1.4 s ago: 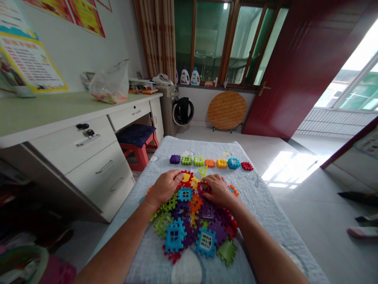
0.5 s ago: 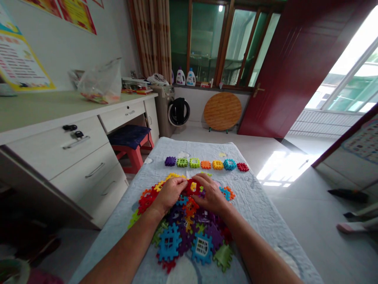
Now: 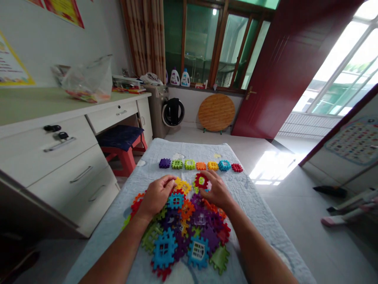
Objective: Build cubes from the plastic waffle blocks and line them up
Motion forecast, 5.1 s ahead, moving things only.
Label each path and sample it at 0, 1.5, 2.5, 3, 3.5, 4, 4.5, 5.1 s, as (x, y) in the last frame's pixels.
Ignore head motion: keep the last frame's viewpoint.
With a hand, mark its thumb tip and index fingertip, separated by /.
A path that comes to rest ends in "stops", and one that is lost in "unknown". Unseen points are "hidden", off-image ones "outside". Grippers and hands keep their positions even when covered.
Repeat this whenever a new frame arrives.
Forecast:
red waffle block: (201, 181) (237, 166) stops
red waffle block with white window: hidden (165, 188) (165, 188) (165, 188) (179, 188) (198, 188) (197, 187) (186, 191)
left hand: (175, 181)/(177, 180) (155, 178)/(154, 175) (155, 179)/(155, 176) (165, 197)/(164, 181) (178, 198)/(178, 181) (178, 200)/(173, 193) (182, 200)/(179, 191) (184, 203)/(186, 182)
right hand: (203, 189)/(199, 174) (239, 173)/(234, 163) (239, 173)/(234, 164) (220, 191)/(214, 179) (183, 198)/(178, 176) (197, 193)/(195, 181) (197, 194)/(193, 182) (186, 198)/(181, 193)

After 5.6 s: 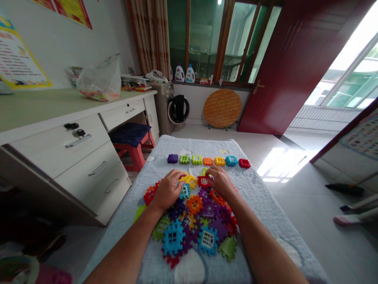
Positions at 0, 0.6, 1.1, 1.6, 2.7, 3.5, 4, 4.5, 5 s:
red waffle block with white window: (204, 181) (204, 180) (204, 181) (206, 177) (245, 162) stops
left hand: (183, 181)/(187, 177) (167, 171)/(169, 167) (166, 170)/(168, 166) (167, 170)/(168, 166) (168, 171)/(168, 167) (165, 171)/(166, 167) (161, 176)/(163, 174) (169, 185)/(167, 178) (169, 185)/(172, 172)
right hand: (208, 177)/(206, 179) (204, 186)/(203, 176) (203, 189)/(202, 176) (206, 184)/(204, 169) (247, 168)/(243, 154) unknown

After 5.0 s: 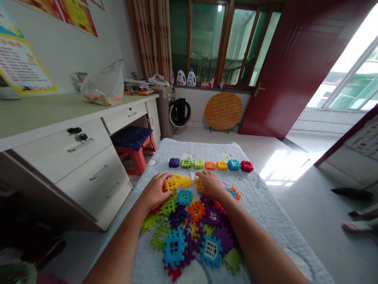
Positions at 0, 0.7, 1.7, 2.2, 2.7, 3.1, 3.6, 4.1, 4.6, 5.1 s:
yellow waffle block: (199, 185) (187, 186) (186, 186) (212, 165) (222, 163) stops
yellow waffle block: (186, 182) (186, 182) (186, 182) (186, 182) (186, 182) (186, 182) (186, 182) (186, 181) (189, 181) (177, 174)
left hand: (171, 190)/(174, 176) (186, 194)/(182, 169) (185, 187)/(181, 172) (175, 177)/(173, 169) (172, 177)/(171, 170) (172, 177)/(171, 170) (171, 182)/(176, 176) (180, 182)/(177, 175) (187, 186)/(190, 171) unknown
right hand: (200, 189)/(195, 176) (190, 194)/(181, 180) (185, 195)/(182, 181) (210, 172)/(209, 162) (222, 171)/(221, 160) (223, 170)/(220, 160) (223, 188)/(219, 177) (230, 185)/(227, 181) stops

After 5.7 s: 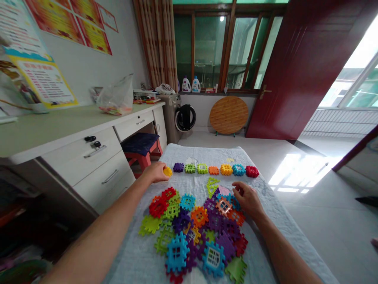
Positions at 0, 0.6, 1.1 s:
yellow waffle block: (168, 171) (169, 166) (220, 163)
left hand: (168, 178)/(167, 172) (168, 171)/(169, 165) (218, 169)/(218, 161)

